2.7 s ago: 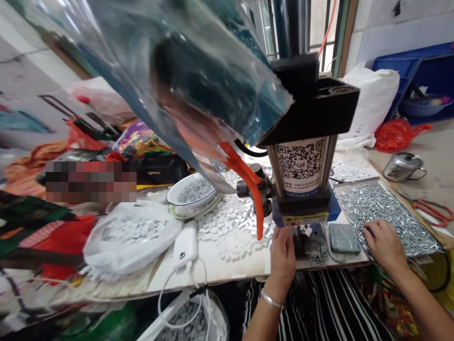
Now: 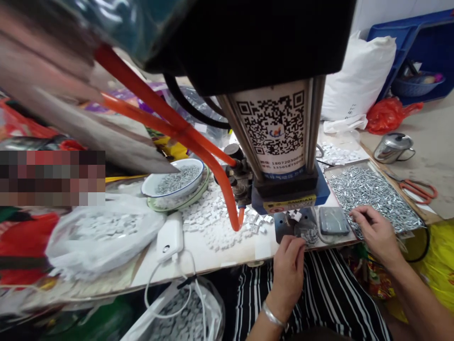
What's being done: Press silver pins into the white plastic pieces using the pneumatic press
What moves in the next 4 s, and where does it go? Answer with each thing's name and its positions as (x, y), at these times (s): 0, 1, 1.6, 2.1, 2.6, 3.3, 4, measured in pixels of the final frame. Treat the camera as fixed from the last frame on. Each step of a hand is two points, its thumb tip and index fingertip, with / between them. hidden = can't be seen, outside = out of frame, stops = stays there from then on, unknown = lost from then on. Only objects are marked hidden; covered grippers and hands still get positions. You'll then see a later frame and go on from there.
silver pin: (350, 213) (308, 241) (313, 251) (300, 246) (297, 245) hidden hidden
white square plastic piece: hidden hidden hidden (286, 236) (292, 247) hidden hidden
left hand: (300, 247)/(307, 244) (312, 250)/(308, 251) (269, 224)/(273, 222) (280, 234)/(282, 238) (297, 250)/(303, 254) (293, 216)/(289, 208) (295, 215)/(291, 209)
right hand: (354, 213)/(352, 215) (313, 241)/(311, 248) (318, 254)/(316, 258) (308, 250)/(304, 255) (305, 248)/(295, 249) (304, 214)/(300, 213) (296, 211)/(289, 212)

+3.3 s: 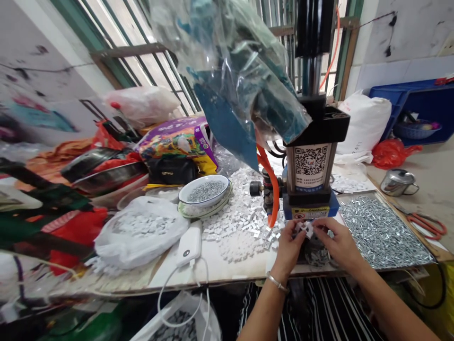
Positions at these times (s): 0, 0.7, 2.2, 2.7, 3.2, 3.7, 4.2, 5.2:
white plastic cross assembly: (305, 228) (303, 228) (305, 230) (302, 228) (305, 229) (305, 231) (307, 239) (304, 230)
left hand: (307, 231)/(303, 225) (308, 230)/(304, 225) (308, 231)/(305, 225) (307, 232)/(306, 226) (307, 230)/(306, 228) (307, 230)/(305, 228) (301, 244)/(300, 243) (298, 234)/(300, 230)
right hand: (317, 229)/(313, 228) (310, 227)/(303, 227) (309, 227)/(301, 226) (310, 232)/(302, 230) (336, 245)/(327, 236) (345, 264)/(339, 253) (367, 245)/(362, 238) (363, 237)/(360, 233)

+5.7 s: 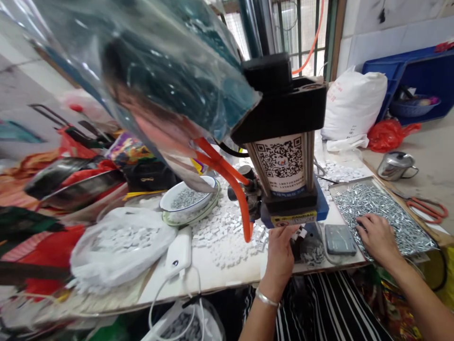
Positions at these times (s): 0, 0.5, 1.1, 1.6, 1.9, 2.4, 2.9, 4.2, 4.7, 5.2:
silver pin: hidden hidden (364, 227) (344, 244) (321, 239) hidden hidden hidden hidden (325, 250)
left hand: (287, 235)/(300, 227) (301, 256)/(302, 246) (307, 263)/(312, 265) (309, 258)/(311, 248) (305, 269)/(309, 247) (311, 269)/(316, 258) (310, 270)/(311, 246) (319, 271)/(306, 250) (311, 266)/(307, 248) (310, 260)/(310, 258)
right hand: (359, 224)/(356, 221) (363, 221)/(362, 225) (371, 228)/(376, 233) (349, 247)/(346, 247) (329, 243)/(321, 243) (327, 257)/(318, 258) (326, 249)/(318, 250) (330, 261)/(325, 266) (323, 246)/(316, 247) (329, 252)/(324, 256)

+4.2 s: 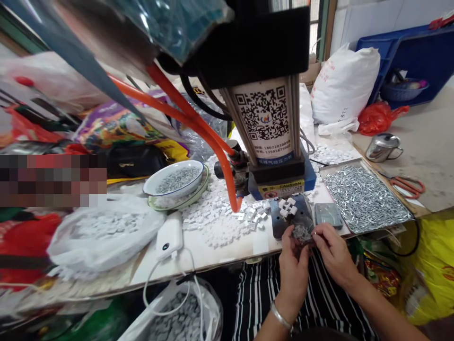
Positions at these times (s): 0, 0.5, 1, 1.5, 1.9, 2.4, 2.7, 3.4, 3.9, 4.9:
silver pin: hidden hidden (312, 226) (311, 230) (308, 227) (315, 231) (310, 236) (300, 234) (299, 249) (292, 232)
left hand: (306, 245)/(294, 228) (299, 242)/(295, 226) (298, 236)/(298, 234) (295, 235)/(300, 234) (296, 234)/(298, 235) (300, 245)/(304, 246) (297, 239)/(301, 243) (303, 239)/(302, 247) (299, 246)/(301, 252) (295, 242)/(293, 236)
right hand: (316, 235)/(312, 240) (310, 223)/(303, 224) (315, 227)/(310, 232) (314, 232)/(312, 234) (309, 229)/(307, 231) (315, 231)/(316, 240) (311, 232)/(310, 241) (302, 231)/(303, 239) (302, 249)/(298, 252) (294, 232)/(295, 239)

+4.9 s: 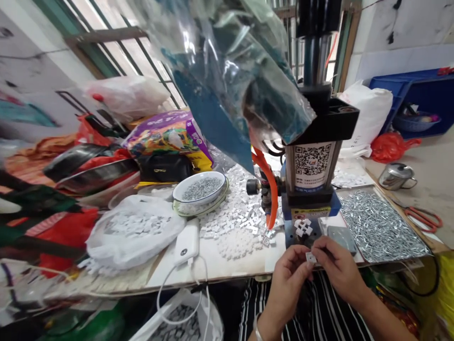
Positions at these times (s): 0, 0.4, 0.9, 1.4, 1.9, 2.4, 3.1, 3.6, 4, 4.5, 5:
white square plastic piece: (311, 258) (309, 253) (317, 233) hidden hidden hidden hidden hidden hidden hidden hidden
left hand: (316, 260)/(312, 254) (314, 256)/(309, 257) (303, 234)/(297, 228) (308, 231)/(302, 221) (308, 231)/(303, 222) (307, 230)/(303, 223) (306, 229)/(304, 221) (307, 230)/(303, 219) (307, 230)/(305, 220) stops
right hand: (314, 250)/(313, 258) (321, 263)/(306, 255) (322, 237)/(317, 235) (308, 223)/(302, 223) (308, 223)/(301, 222) (309, 226)/(302, 227) (311, 227)/(306, 224) (310, 225)/(305, 222) (310, 228)/(299, 227) (310, 229)/(299, 227) (335, 240)/(324, 236)

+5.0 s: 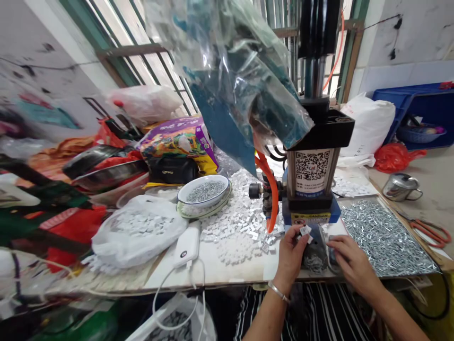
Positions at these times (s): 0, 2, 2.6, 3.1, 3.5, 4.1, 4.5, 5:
small white cross core: hidden hidden hidden (281, 247) (305, 233) stops
silver pin: hidden hidden hidden (382, 242) (366, 247) (336, 259) (316, 260) (315, 261)
left hand: (308, 235)/(306, 231) (266, 282)/(270, 273) (260, 263)/(264, 257) (282, 248)/(282, 250) (304, 237)/(305, 232) (312, 260)/(318, 263) (310, 259)/(313, 263) (308, 262)/(313, 266)

